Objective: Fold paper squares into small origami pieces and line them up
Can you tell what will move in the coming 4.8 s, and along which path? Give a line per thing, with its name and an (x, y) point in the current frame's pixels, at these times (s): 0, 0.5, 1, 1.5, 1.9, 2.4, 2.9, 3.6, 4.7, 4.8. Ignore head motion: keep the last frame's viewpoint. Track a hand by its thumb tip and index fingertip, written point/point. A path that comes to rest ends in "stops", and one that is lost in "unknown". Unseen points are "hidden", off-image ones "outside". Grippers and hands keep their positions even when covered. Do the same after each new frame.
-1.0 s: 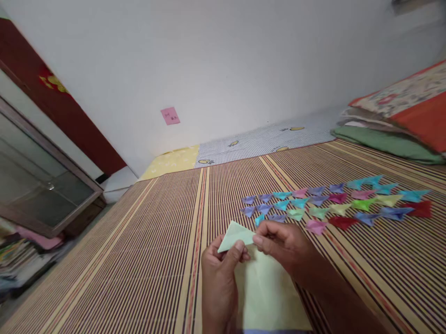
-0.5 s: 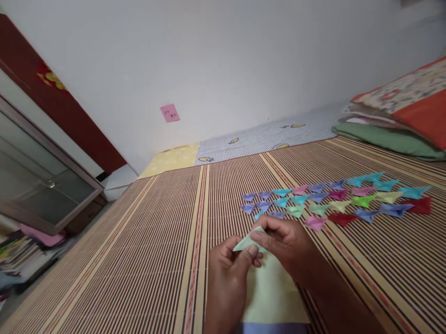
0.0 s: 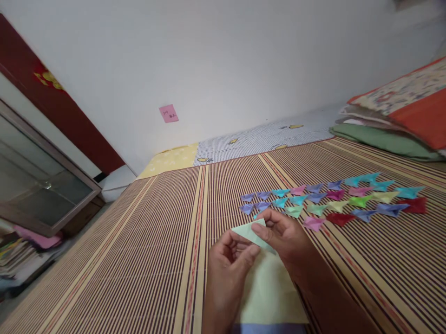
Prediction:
pale green folded origami paper: (255, 233) (250, 234) (250, 236) (248, 235) (247, 237) (247, 237) (235, 231) (251, 232) (249, 244) (250, 245)
left hand: (258, 243)/(252, 244) (247, 234)/(247, 246) (240, 231)/(248, 244) (241, 230)/(248, 237) (237, 230)/(245, 239) (251, 234)/(245, 224) (230, 237)/(227, 218) (243, 238)/(247, 227) (243, 230)/(248, 236) (242, 230)/(246, 236)
right hand: (251, 222)/(254, 228) (254, 218)/(261, 234) (252, 218)/(257, 235) (252, 218)/(255, 235) (251, 219)/(252, 234) (248, 220)/(251, 234) (242, 237)/(243, 231) (259, 226)/(248, 222) (247, 228)/(244, 234) (246, 228)/(244, 234)

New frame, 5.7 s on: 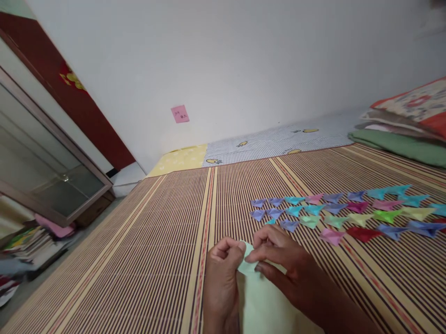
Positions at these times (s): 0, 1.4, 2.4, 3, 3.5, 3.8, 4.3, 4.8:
pale green folded origami paper: (249, 260) (259, 266) (255, 262) (257, 257) (260, 254) (261, 251) (256, 247) (255, 246)
left hand: (248, 242)/(242, 254) (256, 247)/(261, 258) (249, 243)/(250, 255) (257, 245)/(258, 250) (261, 246)/(259, 258) (249, 236)/(258, 254) (247, 238)/(253, 246) (249, 236)/(257, 244)
right hand: (256, 259)/(249, 267) (259, 249)/(267, 259) (259, 252)/(268, 266) (258, 247)/(266, 264) (260, 240)/(264, 251) (265, 236)/(265, 249) (268, 241)/(259, 248) (270, 246)/(258, 248)

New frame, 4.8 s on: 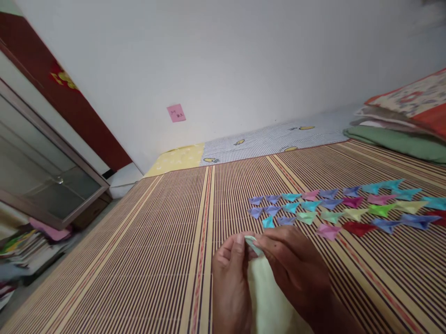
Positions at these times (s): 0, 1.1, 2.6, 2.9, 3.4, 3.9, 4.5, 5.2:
pale green folded origami paper: (252, 244) (255, 247) (261, 247) (258, 246) (248, 245) (252, 248) (253, 239) (247, 247)
left hand: (246, 234)/(254, 241) (248, 235)/(256, 243) (255, 239)/(259, 246) (257, 241)/(257, 248) (252, 240)/(250, 250) (259, 242)/(255, 251) (260, 241)/(257, 230) (248, 250)/(241, 222)
right hand: (266, 243)/(255, 246) (265, 245)/(251, 245) (264, 232)/(266, 245) (263, 233)/(264, 246) (258, 238)/(258, 250) (264, 238)/(265, 246) (260, 239)/(263, 242) (260, 247)/(252, 255)

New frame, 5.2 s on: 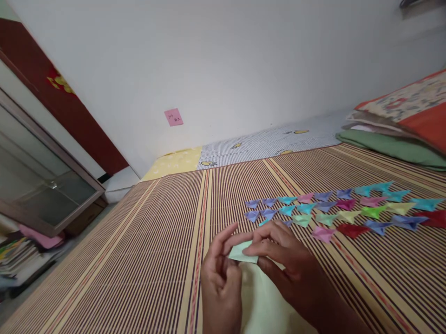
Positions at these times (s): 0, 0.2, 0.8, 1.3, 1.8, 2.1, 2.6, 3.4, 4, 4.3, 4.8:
left hand: (244, 255)/(237, 226) (236, 244)/(224, 219) (233, 237)/(239, 236) (239, 240)/(241, 234) (242, 241)/(247, 229) (250, 242)/(251, 228) (251, 244)/(253, 232) (239, 237)/(245, 235) (237, 237)/(243, 244) (239, 239)/(243, 248) (244, 244)/(251, 248)
right hand: (256, 251)/(248, 259) (256, 248)/(245, 252) (243, 257)/(234, 260) (248, 253)/(239, 261) (252, 246)/(251, 259) (254, 245)/(254, 256) (254, 242)/(256, 253) (254, 241)/(246, 243) (254, 244)/(249, 250) (251, 246)/(242, 247) (253, 246)/(254, 257)

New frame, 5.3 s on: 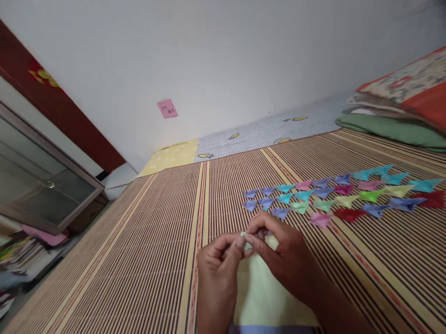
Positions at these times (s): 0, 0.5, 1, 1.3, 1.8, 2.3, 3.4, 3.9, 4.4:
pale green folded origami paper: (246, 241) (244, 239) (243, 239) (248, 243) (244, 241) (250, 235) (239, 233) (247, 234) (240, 230)
left hand: (247, 237)/(253, 241) (233, 230)/(239, 247) (239, 231)/(244, 248) (244, 232)/(248, 249) (251, 234)/(252, 248) (242, 231)/(247, 244) (234, 230)/(241, 243) (235, 227)/(243, 244) (236, 228)/(234, 229)
right hand: (249, 232)/(252, 239) (243, 244)/(247, 256) (244, 238)/(245, 242) (246, 231)/(248, 243) (247, 229)/(250, 242) (252, 223)/(257, 234) (252, 235)/(261, 253) (256, 218)/(256, 237) (248, 239)/(240, 219)

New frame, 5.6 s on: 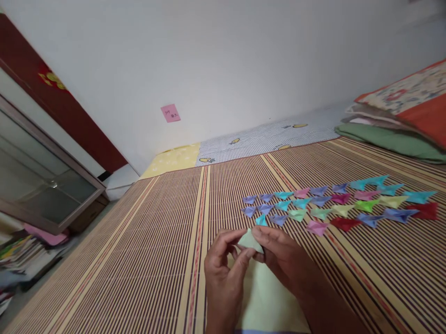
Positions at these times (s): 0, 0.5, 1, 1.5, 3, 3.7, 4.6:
pale green folded origami paper: (250, 241) (246, 242) (242, 244) (248, 241) (237, 244) (239, 247) (237, 237)
left hand: (250, 247)/(245, 233) (241, 248)/(246, 227) (234, 250)/(244, 223) (241, 240)/(246, 227) (240, 237)/(245, 239) (242, 237)/(243, 229) (238, 235)/(239, 222)
right hand: (251, 227)/(251, 242) (247, 230)/(255, 249) (242, 239)/(246, 245) (252, 233)/(252, 241) (246, 243)/(240, 249) (242, 247)/(240, 253) (245, 234)/(244, 240)

